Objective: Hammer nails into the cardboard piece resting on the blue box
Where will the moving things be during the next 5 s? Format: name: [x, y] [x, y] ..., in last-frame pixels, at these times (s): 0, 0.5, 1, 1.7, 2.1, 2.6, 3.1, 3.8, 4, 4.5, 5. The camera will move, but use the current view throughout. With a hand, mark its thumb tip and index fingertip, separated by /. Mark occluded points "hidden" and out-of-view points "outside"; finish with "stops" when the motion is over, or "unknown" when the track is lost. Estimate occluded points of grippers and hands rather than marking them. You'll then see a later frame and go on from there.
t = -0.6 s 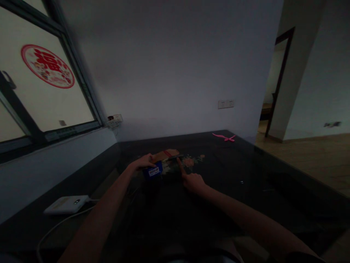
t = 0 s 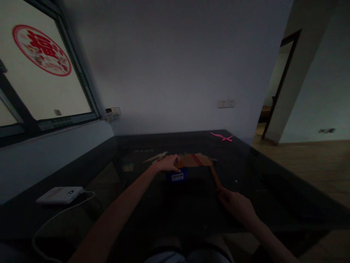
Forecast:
wooden-handled hammer: [215, 178] [216, 180] [217, 183] stops
left hand: [180, 173]/[179, 163] [181, 174]/[181, 163] [164, 165]/[163, 160] [139, 193]/[144, 182] [161, 206]/[171, 195] [183, 204]/[191, 196] [180, 196]/[185, 191] [167, 200]/[175, 196] [169, 198]/[178, 193] [176, 201]/[185, 194] [177, 199]/[180, 189]

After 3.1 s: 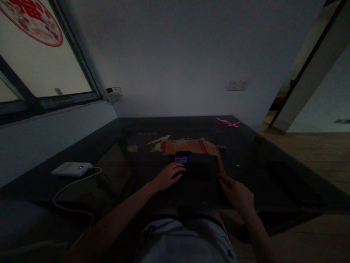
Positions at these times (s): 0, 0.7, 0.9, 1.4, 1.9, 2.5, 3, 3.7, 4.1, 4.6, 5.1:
left hand: [181, 175]/[187, 172] [169, 179]/[177, 176] [171, 177]/[180, 173] [177, 180]/[186, 174] [179, 179]/[182, 170] [178, 181]/[181, 168] [174, 176]/[178, 168] [156, 156]/[159, 155] [145, 140]/[149, 142] [154, 146]/[157, 148] [150, 151]/[150, 151]
right hand: [221, 180]/[219, 177] [223, 181]/[220, 176] [223, 180]/[220, 176] [222, 180]/[220, 176] [222, 181]/[220, 176] [222, 180]/[220, 176] [223, 181]/[220, 176] [225, 180]/[223, 177] [236, 167]/[235, 174] [230, 149]/[234, 159] [225, 153]/[226, 160]

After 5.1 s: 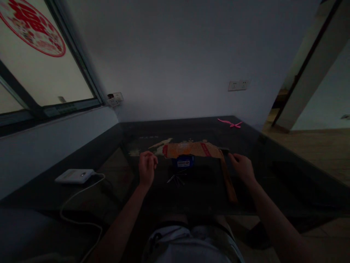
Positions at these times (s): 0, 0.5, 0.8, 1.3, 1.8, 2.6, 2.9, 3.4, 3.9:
single metal nail: [171, 179] [171, 179] [170, 179] [167, 170] [162, 159] [170, 141] stops
left hand: [152, 156]/[153, 155] [171, 176]/[171, 175] [172, 177]/[172, 176] [164, 175]/[166, 175] [160, 161]/[162, 159] [169, 140]/[169, 140] stops
right hand: [229, 155]/[230, 163] [228, 157]/[230, 165] [227, 157]/[229, 165] [226, 158]/[227, 166] [224, 160]/[225, 165] stops

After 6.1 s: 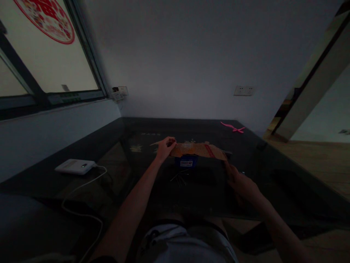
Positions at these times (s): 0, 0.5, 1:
wooden-handled hammer: [230, 172] [225, 159] [217, 139]

